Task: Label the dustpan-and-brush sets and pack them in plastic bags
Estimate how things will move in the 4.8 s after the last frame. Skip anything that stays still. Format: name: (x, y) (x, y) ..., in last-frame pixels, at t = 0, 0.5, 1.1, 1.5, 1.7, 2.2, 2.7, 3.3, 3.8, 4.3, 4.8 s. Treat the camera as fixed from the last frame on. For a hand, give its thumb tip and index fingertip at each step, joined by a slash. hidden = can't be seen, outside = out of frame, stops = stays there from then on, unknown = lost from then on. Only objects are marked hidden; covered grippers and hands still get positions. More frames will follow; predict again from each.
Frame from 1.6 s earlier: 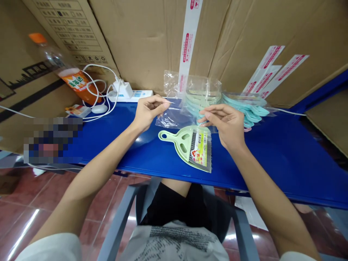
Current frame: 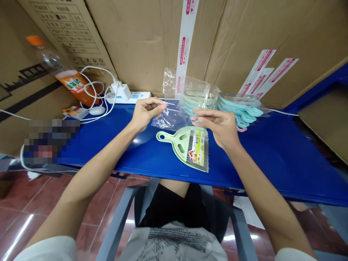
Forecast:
green dustpan-and-brush set: (188, 146) (188, 146) (188, 146) (189, 146) (196, 147) (204, 149) (188, 138) (179, 136) (178, 140) (180, 135) (183, 129)
clear plastic bag: (184, 100) (182, 103) (169, 101) (155, 119) (156, 120) (158, 127) (160, 122) (158, 126) (159, 130) (163, 128) (169, 126)
left hand: (168, 107)/(166, 105) (168, 108)/(165, 105) (149, 97)/(147, 99) (140, 104)/(140, 106) (140, 105)/(140, 107) (144, 111)/(145, 113) (151, 109)/(156, 112) (152, 111)/(154, 107) (159, 123)/(167, 109) (161, 120)/(168, 116) (164, 117)/(168, 114)
right hand: (195, 120)/(196, 115) (192, 123)/(195, 118) (209, 128)/(207, 129) (201, 130)/(204, 131) (205, 129)/(209, 130) (216, 134)/(221, 133) (205, 125)/(212, 127) (198, 124)/(204, 126) (196, 125)/(200, 127) (206, 117)/(203, 122) (204, 118)/(192, 126)

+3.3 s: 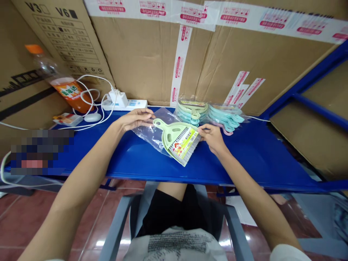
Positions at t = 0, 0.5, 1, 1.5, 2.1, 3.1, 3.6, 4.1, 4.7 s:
green dustpan-and-brush set: (178, 140) (177, 144) (179, 140) (181, 134) (180, 133) (169, 129) (181, 128) (211, 85) (192, 105)
clear plastic bag: (157, 132) (157, 135) (161, 134) (167, 132) (169, 130) (172, 134) (184, 132) (207, 78) (191, 101)
left hand: (151, 118)/(152, 114) (159, 129)/(164, 116) (160, 126)/(166, 122) (163, 123)/(166, 121) (161, 118)/(164, 120) (148, 110)/(153, 112) (155, 116)/(160, 117) (160, 113)/(166, 120) (166, 122)/(170, 125)
right hand: (193, 129)/(198, 131) (192, 130)/(195, 132) (201, 123)/(197, 127) (198, 125)/(188, 131) (199, 130)/(193, 133) (201, 127)/(192, 129) (193, 136)/(194, 131) (213, 83)/(210, 79) (197, 95)/(193, 94)

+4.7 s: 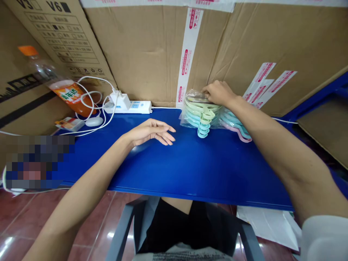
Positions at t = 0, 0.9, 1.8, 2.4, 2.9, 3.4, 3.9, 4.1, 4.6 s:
left hand: (171, 128)/(176, 131) (167, 126)/(166, 127) (164, 122)/(166, 121) (163, 130)/(165, 131) (163, 131)/(167, 129) (164, 131)/(167, 130) (164, 133)/(167, 131) (167, 134)/(169, 133) (181, 143)/(169, 147)

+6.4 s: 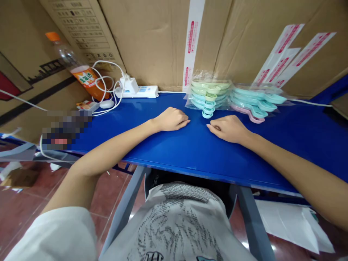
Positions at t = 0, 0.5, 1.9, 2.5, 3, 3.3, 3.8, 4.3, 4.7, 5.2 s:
green dustpan-and-brush set: (210, 84) (210, 84) (208, 82) (178, 122) (179, 125) (176, 123) (182, 115) (189, 113) (187, 118) (187, 114)
clear plastic bag: (210, 78) (210, 78) (206, 77) (170, 121) (171, 123) (169, 121) (177, 113) (184, 109) (182, 114) (182, 111)
green dustpan-and-brush set: (210, 91) (210, 91) (206, 88) (175, 128) (176, 132) stops
left hand: (188, 121)/(180, 125) (188, 122)/(179, 126) (185, 109)/(178, 117) (165, 100)/(167, 101) (170, 118)/(170, 117) (171, 115)/(167, 115) (173, 99)/(172, 101) (173, 106)/(178, 101) (180, 111)/(180, 106) (181, 109)/(183, 101)
right hand: (207, 126)/(218, 132) (209, 125)/(217, 133) (213, 95)/(222, 100) (204, 149)/(208, 149) (210, 144)/(204, 143) (197, 145)/(202, 138) (210, 116)/(210, 109) (214, 115)/(214, 115) (213, 117)/(212, 118) (215, 117)/(206, 109)

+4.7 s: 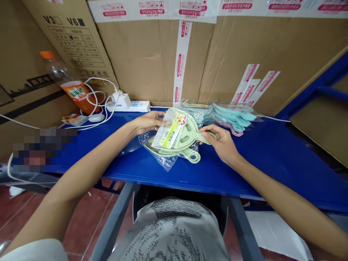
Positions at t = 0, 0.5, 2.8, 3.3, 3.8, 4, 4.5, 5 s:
green dustpan-and-brush set: (178, 131) (177, 129) (152, 124) (148, 121) (146, 123) (154, 129) (164, 147) (164, 147)
clear plastic bag: (173, 129) (173, 127) (281, 137) stops
green dustpan-and-brush set: (170, 149) (170, 149) (170, 149) (170, 149) (196, 121) (221, 93) (189, 116) (188, 115)
clear plastic bag: (165, 157) (165, 157) (165, 157) (165, 157) (190, 124) (212, 95) (182, 119) (183, 117)
yellow printed label card: (156, 142) (156, 142) (156, 142) (156, 142) (181, 120) (207, 88) (181, 115) (180, 114)
left hand: (172, 125)/(172, 121) (172, 124)/(174, 116) (154, 114)/(151, 114) (145, 116)/(141, 114) (147, 118)/(145, 117) (153, 123)/(151, 120) (159, 101)/(159, 99) (164, 111)/(162, 105)
right hand: (200, 132)/(200, 132) (202, 132)/(194, 125) outside (192, 159)/(184, 145) (224, 120)/(223, 119) (249, 103)/(247, 102) (216, 120)/(212, 116) (214, 120)/(211, 117)

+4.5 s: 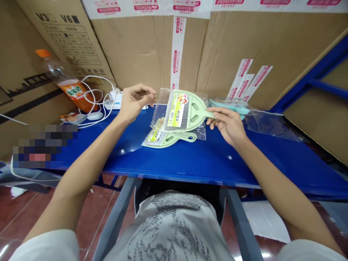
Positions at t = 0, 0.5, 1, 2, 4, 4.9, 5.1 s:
green dustpan-and-brush set: (186, 111) (184, 110) (184, 112) (180, 116) (161, 101) (208, 88) (195, 100)
clear plastic bag: (178, 114) (180, 112) (179, 112) (177, 116) (274, 122) stops
yellow printed label card: (177, 109) (176, 109) (175, 111) (172, 114) (153, 96) (158, 126) hidden
left hand: (156, 97)/(156, 95) (161, 107)/(160, 101) (165, 111)/(166, 113) (170, 118)/(171, 115) (154, 101)/(156, 98) (159, 130)/(157, 121) unknown
right hand: (211, 114)/(207, 111) (210, 114)/(207, 111) (207, 115)/(204, 112) (203, 125)/(202, 105) (284, 102)/(280, 97) (226, 99)/(225, 94) (211, 108)/(211, 102)

